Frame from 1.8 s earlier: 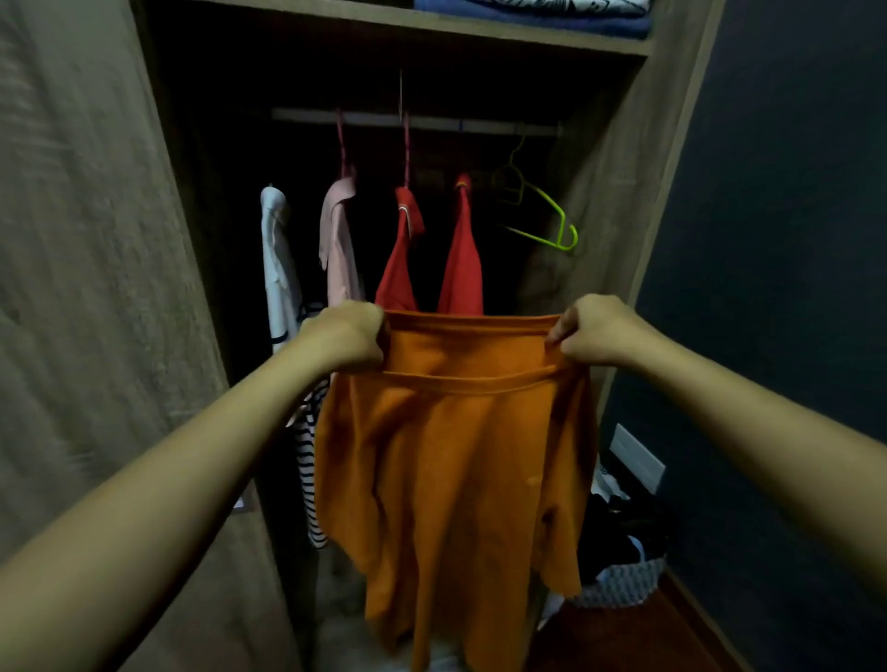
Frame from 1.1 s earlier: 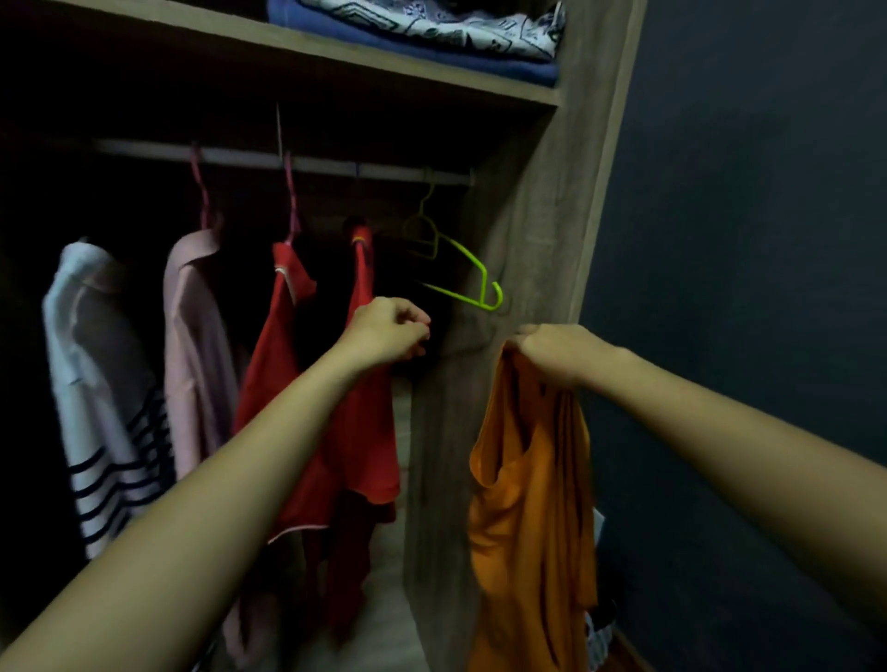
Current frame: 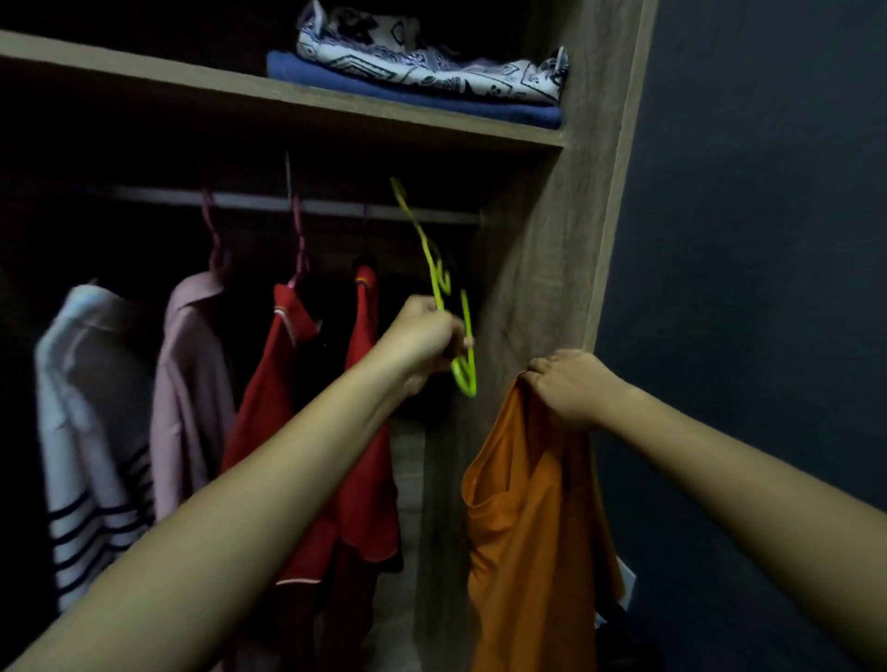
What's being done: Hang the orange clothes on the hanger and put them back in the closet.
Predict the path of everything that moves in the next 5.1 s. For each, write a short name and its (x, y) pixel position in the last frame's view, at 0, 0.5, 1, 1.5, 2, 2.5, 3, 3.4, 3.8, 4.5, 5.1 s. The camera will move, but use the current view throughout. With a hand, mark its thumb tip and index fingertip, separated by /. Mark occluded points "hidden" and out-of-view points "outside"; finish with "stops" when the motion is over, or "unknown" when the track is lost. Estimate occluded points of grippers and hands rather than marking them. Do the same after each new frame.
orange T-shirt: (538, 533) (485, 572) (416, 669) outside outside outside outside outside outside (357, 655) (463, 448)
lime green plastic hanger: (443, 298) (262, 386) (262, 508) (193, 472) (259, 477) (326, 507) (233, 512) (156, 536) (230, 485) (440, 365) (447, 256)
left hand: (454, 336)/(457, 318) (131, 458)/(151, 467) (81, 578)/(114, 569) outside outside/(244, 630) outside outside outside outside (371, 409)/(349, 414) (375, 318)/(372, 301)
right hand: (534, 388)/(521, 367) (504, 421)/(483, 384) (302, 460)/(292, 381) (211, 380)/(252, 341) (294, 390)/(313, 356) (352, 461)/(356, 412) (315, 497)/(309, 472) (329, 502)/(302, 527) (385, 446)/(373, 458) (410, 378)/(410, 394) (445, 280)/(432, 271)

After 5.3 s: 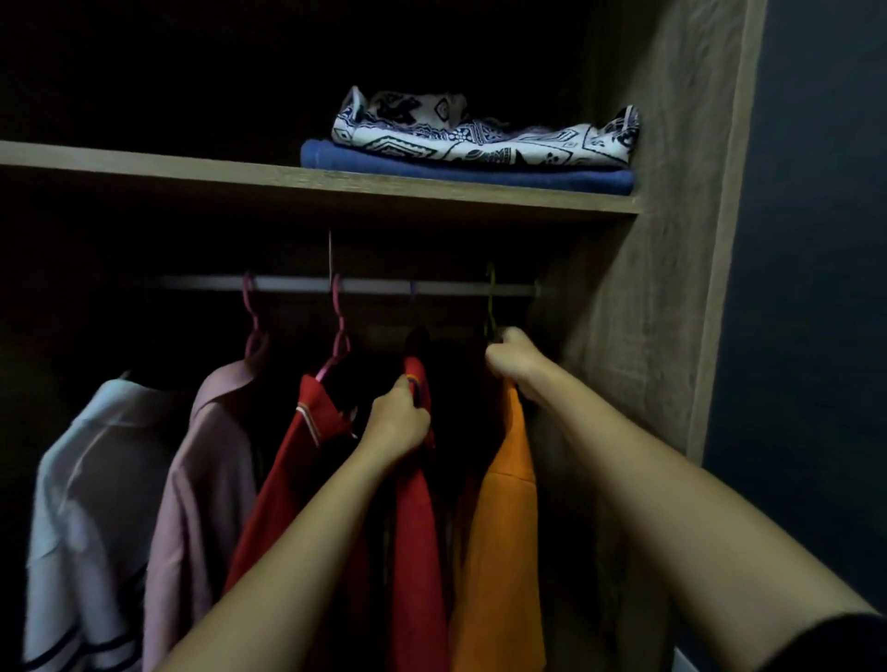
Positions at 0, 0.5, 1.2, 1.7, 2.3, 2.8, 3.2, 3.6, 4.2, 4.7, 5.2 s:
lime green plastic hanger: (492, 321) (487, 344) (487, 344) (487, 344) (487, 344) (487, 344) hidden hidden hidden hidden hidden
left hand: (408, 412)/(410, 383) (402, 416)/(386, 384) (399, 560)/(380, 544) outside (335, 664)/(313, 657) (220, 669)/(199, 631) outside outside outside outside/(286, 655) outside/(524, 627)
right hand: (490, 357)/(476, 347) (496, 398)/(512, 366) (517, 550)/(526, 515) outside/(533, 647) (413, 593)/(433, 541) outside/(402, 587) outside outside outside outside outside

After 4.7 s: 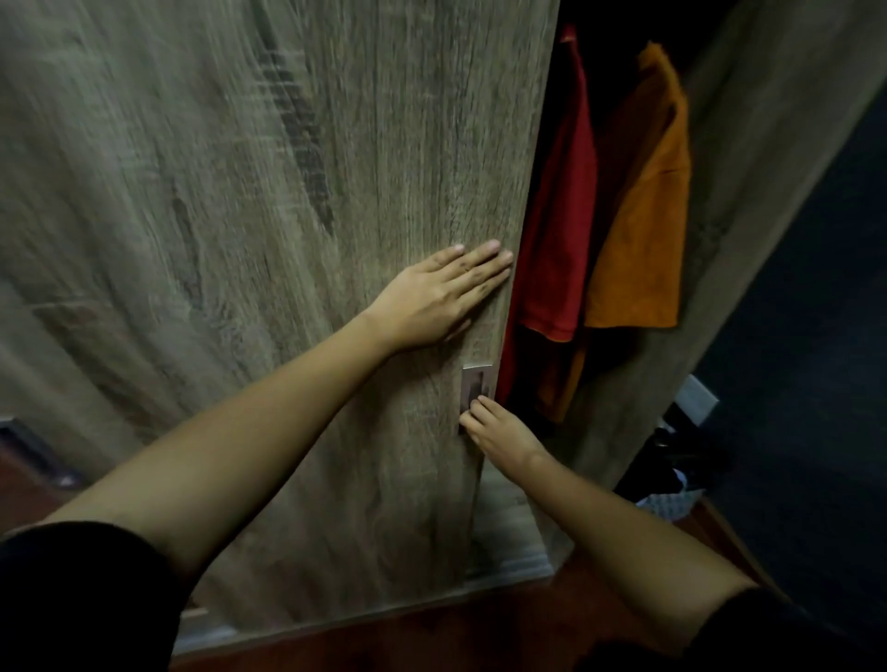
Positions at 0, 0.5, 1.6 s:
wooden sliding closet door: (277, 284) (420, 255) (548, 257)
left hand: (466, 302)/(498, 260) (635, 296)/(660, 256) (697, 342)/(733, 289)
right hand: (483, 439)/(454, 413) (615, 434)/(586, 400) (724, 438)/(709, 385)

